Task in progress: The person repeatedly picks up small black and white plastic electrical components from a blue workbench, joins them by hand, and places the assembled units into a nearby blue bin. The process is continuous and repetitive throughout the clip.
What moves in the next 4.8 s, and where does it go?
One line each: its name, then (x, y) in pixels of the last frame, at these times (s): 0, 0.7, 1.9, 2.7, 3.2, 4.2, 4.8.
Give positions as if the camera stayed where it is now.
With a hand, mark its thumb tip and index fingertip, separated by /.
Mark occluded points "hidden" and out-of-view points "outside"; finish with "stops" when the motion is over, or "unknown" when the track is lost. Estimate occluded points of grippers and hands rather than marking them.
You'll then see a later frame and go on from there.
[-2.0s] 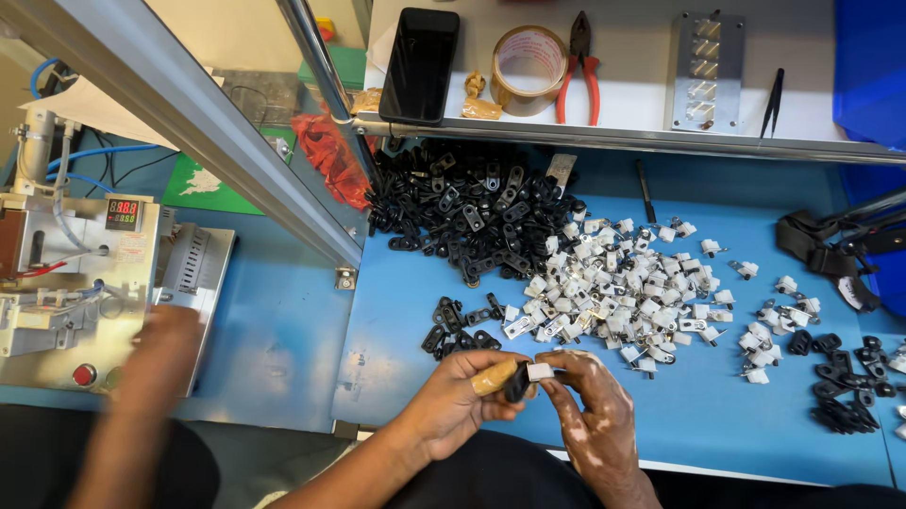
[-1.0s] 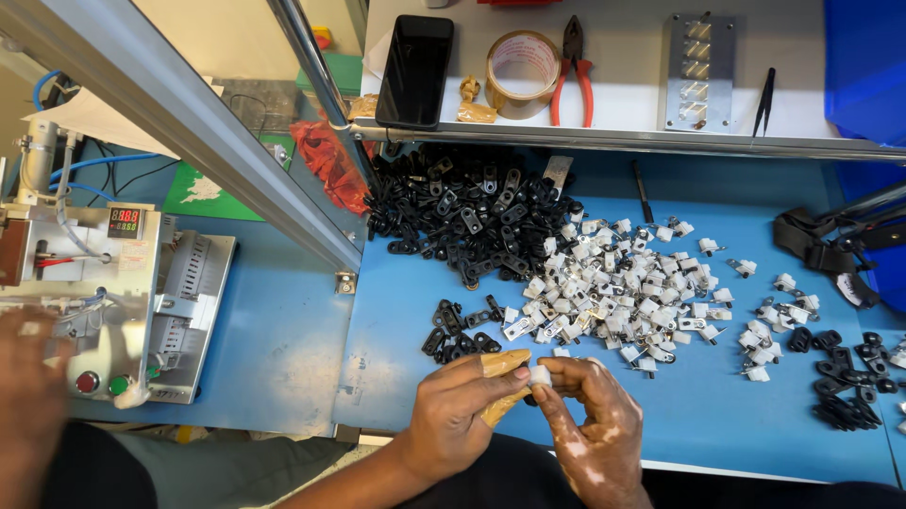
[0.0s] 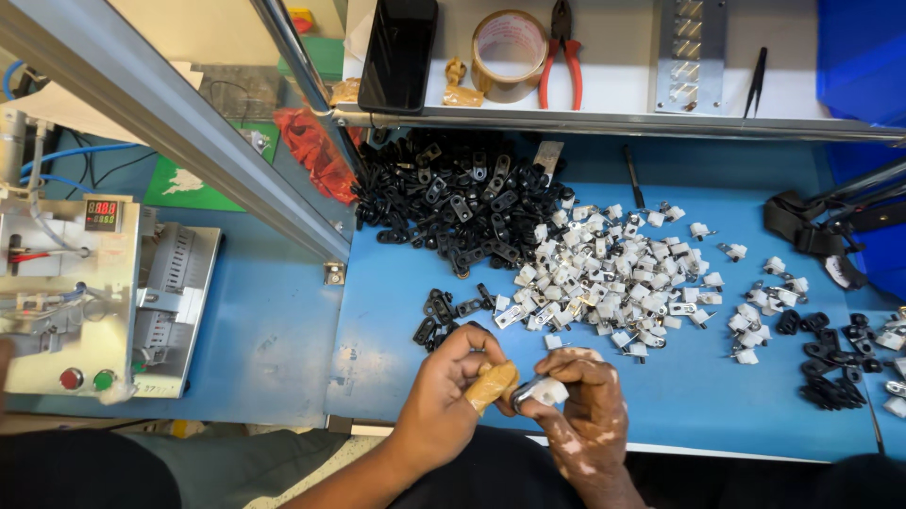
black plastic housing: (522, 394) (483, 429) (475, 505) (244, 317) (245, 254) hidden hidden
white plastic terminal: (548, 392) (511, 454) outside (272, 308) (234, 260) hidden hidden
black plastic housing: hidden hidden hidden hidden hidden (399, 324) (461, 365)
white plastic terminal: (553, 341) (553, 341) (553, 341) (553, 341) (470, 264) (479, 389) (466, 375)
left hand: (512, 385)/(506, 362) (470, 439)/(465, 414) (458, 502)/(469, 470) (260, 320)/(253, 295) (385, 248)/(380, 226) (428, 333)/(417, 312) (445, 375)/(460, 340)
right hand: (525, 406)/(554, 372) (491, 457)/(508, 431) outside (491, 380)/(509, 349) (481, 304)/(496, 301) (499, 389)/(498, 371) (486, 388)/(492, 358)

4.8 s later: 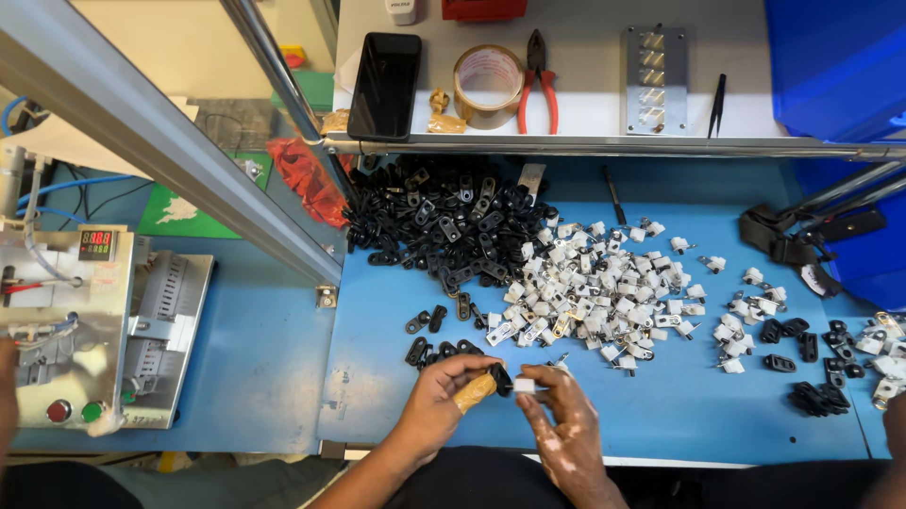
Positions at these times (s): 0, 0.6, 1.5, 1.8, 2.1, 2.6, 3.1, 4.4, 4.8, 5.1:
black plastic housing: (501, 379) (507, 452) (503, 422) (501, 397) (503, 420) (507, 424) (501, 414) (456, 435) (452, 407) (482, 433)
white plastic terminal: (524, 385) (518, 423) (527, 416) (513, 411) (522, 419) (528, 408) (525, 407) (513, 459) (488, 434) (482, 465)
left hand: (490, 387)/(498, 360) (504, 424)/(510, 437) (498, 446)/(505, 401) (484, 416)/(492, 374) (496, 417)/(514, 389) (501, 422)/(508, 391) (496, 435)/(500, 393) (446, 439)/(445, 393) (461, 435)/(450, 380) (457, 441)/(467, 402)
right hand: (520, 396)/(523, 372) (536, 453)/(529, 438) (517, 439)/(532, 402) (502, 437)/(521, 405) (508, 442)/(529, 412) (522, 433)/(533, 399) (512, 432)/(528, 392) (464, 456)/(481, 437) (466, 456)/(482, 419) (455, 486)/(492, 447)

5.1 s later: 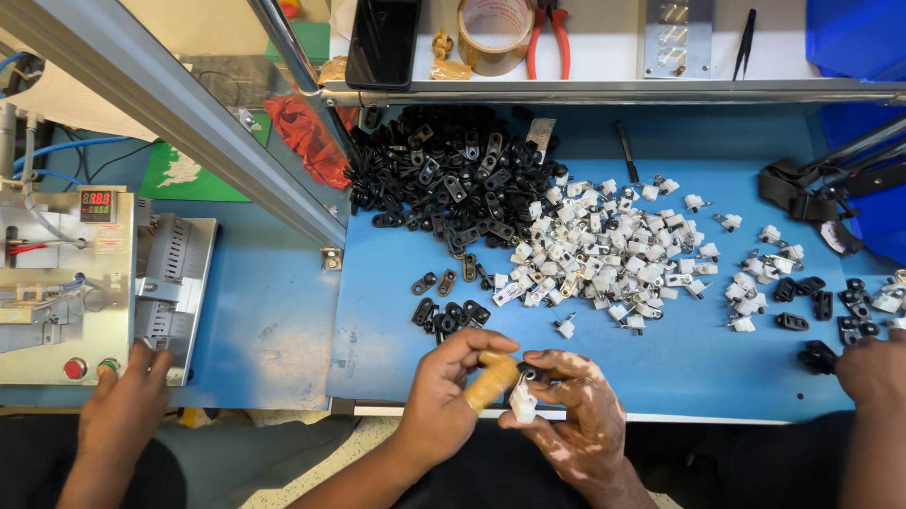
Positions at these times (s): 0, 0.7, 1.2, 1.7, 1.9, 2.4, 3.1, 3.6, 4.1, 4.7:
black plastic housing: (531, 373) (540, 398) (346, 309) (268, 304) (268, 304) hidden hidden hidden hidden hidden
white plastic terminal: (522, 403) (521, 426) (365, 316) (274, 314) (274, 314) hidden hidden hidden hidden hidden
black plastic housing: (423, 283) (423, 283) (423, 283) (423, 283) (414, 277) (503, 342) (511, 342) (525, 315) (522, 342) (550, 345)
white plastic terminal: (565, 327) (565, 327) (565, 327) (552, 336) (546, 365) (533, 325) (530, 331) (538, 313) (544, 332) (590, 356)
left hand: (504, 382)/(512, 349) (508, 401)/(510, 374) (356, 318)/(352, 301) (385, 292)/(380, 272) (416, 280)/(415, 261) (496, 306)/(515, 312) (516, 309)/(529, 308) (513, 312)/(518, 262) (516, 311)/(522, 284) (530, 344)/(526, 323)
right hand: (502, 419)/(535, 387) (501, 440)/(543, 409) (527, 385)/(537, 355) (551, 334)/(543, 329) (547, 353)/(533, 361) (543, 331)/(547, 305) (546, 323)/(542, 302) (542, 313)/(558, 281) (536, 340)/(566, 308) (554, 352)/(571, 339)

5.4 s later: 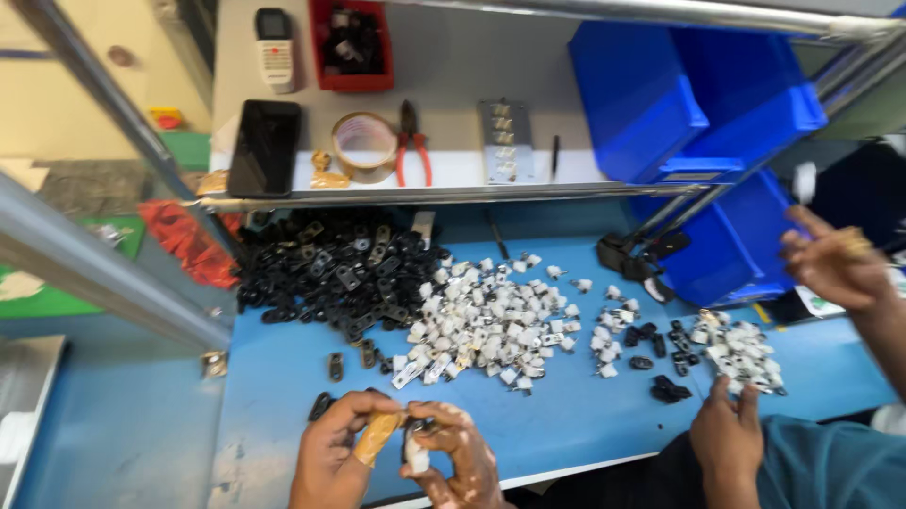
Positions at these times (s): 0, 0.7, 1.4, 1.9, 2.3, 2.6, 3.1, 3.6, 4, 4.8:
black plastic housing: (419, 426) (420, 451) (392, 433) (132, 373) (150, 405) (150, 405) (150, 405) hidden hidden hidden
white plastic terminal: (416, 452) (411, 469) (386, 453) (154, 378) (155, 413) (155, 413) (155, 413) hidden hidden hidden
black plastic housing: (335, 366) (335, 366) (335, 366) (335, 366) (335, 366) (329, 357) (293, 407) (309, 381) (325, 391) (354, 410)
white plastic terminal: hidden hidden hidden hidden hidden (417, 343) hidden hidden hidden (441, 427)
left hand: (383, 435)/(394, 405) (378, 455)/(384, 428) (342, 421)/(348, 400) (149, 378)/(135, 362) (254, 357)/(246, 340) (319, 346)/(304, 332) (274, 386)/(280, 360) (306, 367)/(317, 350) (324, 357)/(335, 347) (346, 394)/(360, 380)
right hand: (411, 465)/(421, 442) (377, 503)/(427, 440) (349, 471)/(392, 407) (407, 397)/(430, 360) (416, 353)/(436, 333) (409, 350)/(424, 339) (439, 373)/(444, 358) (669, 402)/(660, 393) (709, 414)/(714, 404) (766, 422)/(758, 401)

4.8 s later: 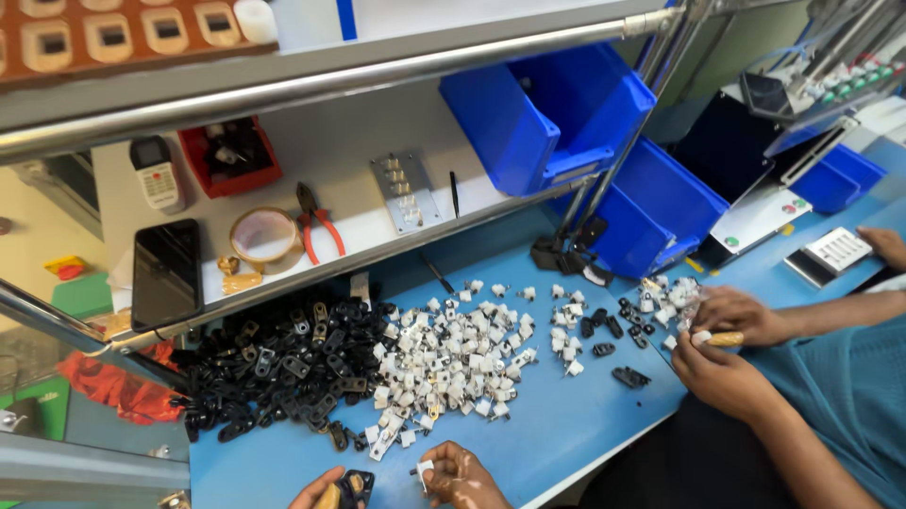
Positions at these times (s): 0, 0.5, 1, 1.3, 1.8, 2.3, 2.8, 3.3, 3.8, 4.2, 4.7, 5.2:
black plastic housing: (357, 488) (355, 498) outside (358, 504) outside outside (367, 463) (381, 466) (378, 472) (362, 453) (377, 476) (376, 474)
white plastic terminal: (425, 474) (417, 496) outside (431, 479) (373, 505) outside (320, 483) (332, 477) (336, 474) (322, 458) outside (310, 504)
left hand: (329, 475)/(340, 456) (356, 481)/(366, 462) outside outside outside outside (297, 503)/(295, 464) (306, 490)/(300, 462) (301, 488)/(299, 463) (293, 479)/(283, 458) (297, 493)/(296, 469) (281, 488)/(285, 467)
right hand: (701, 361)/(689, 344) (746, 347)/(725, 345) (527, 462)/(518, 441) (442, 480)/(429, 468) outside/(378, 486) outside (323, 502)/(321, 469) (329, 497)/(338, 461) (328, 491)/(336, 463) (315, 490)/(316, 459) outside/(323, 493) outside/(314, 487)

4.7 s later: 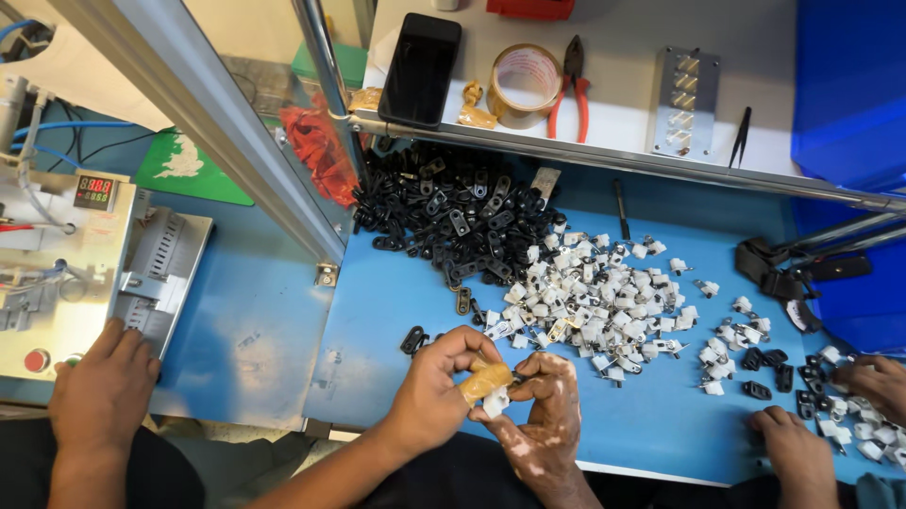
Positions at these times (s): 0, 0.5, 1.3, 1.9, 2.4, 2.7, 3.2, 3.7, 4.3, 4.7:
black plastic housing: (510, 382) (503, 377) (277, 298) hidden hidden hidden hidden hidden hidden hidden
white plastic terminal: (495, 402) (500, 397) (288, 299) hidden hidden hidden hidden hidden hidden hidden
black plastic housing: hidden hidden hidden (454, 324) (482, 355) (486, 367) (491, 373) (485, 354) (493, 365) (495, 383)
white plastic terminal: hidden hidden (497, 310) (529, 355) (512, 361) (509, 361) (501, 360) (498, 357) (505, 368) (514, 383)
left hand: (492, 378)/(498, 356) (485, 367)/(494, 350) (292, 298)/(279, 281) (453, 330)/(462, 315) (476, 349)/(488, 340) (475, 353)/(492, 354) (480, 361)/(492, 350) (474, 363)/(486, 335) (476, 377)/(486, 336) (480, 377)/(482, 345)
right hand: (473, 417)/(514, 395) (469, 411)/(505, 382) (507, 340)/(505, 321) (533, 355)/(528, 343) (516, 370)/(518, 351) (510, 368)/(516, 351) (508, 368)/(505, 343) (495, 379)/(504, 342) (491, 390)/(514, 361) (493, 401)/(524, 374)

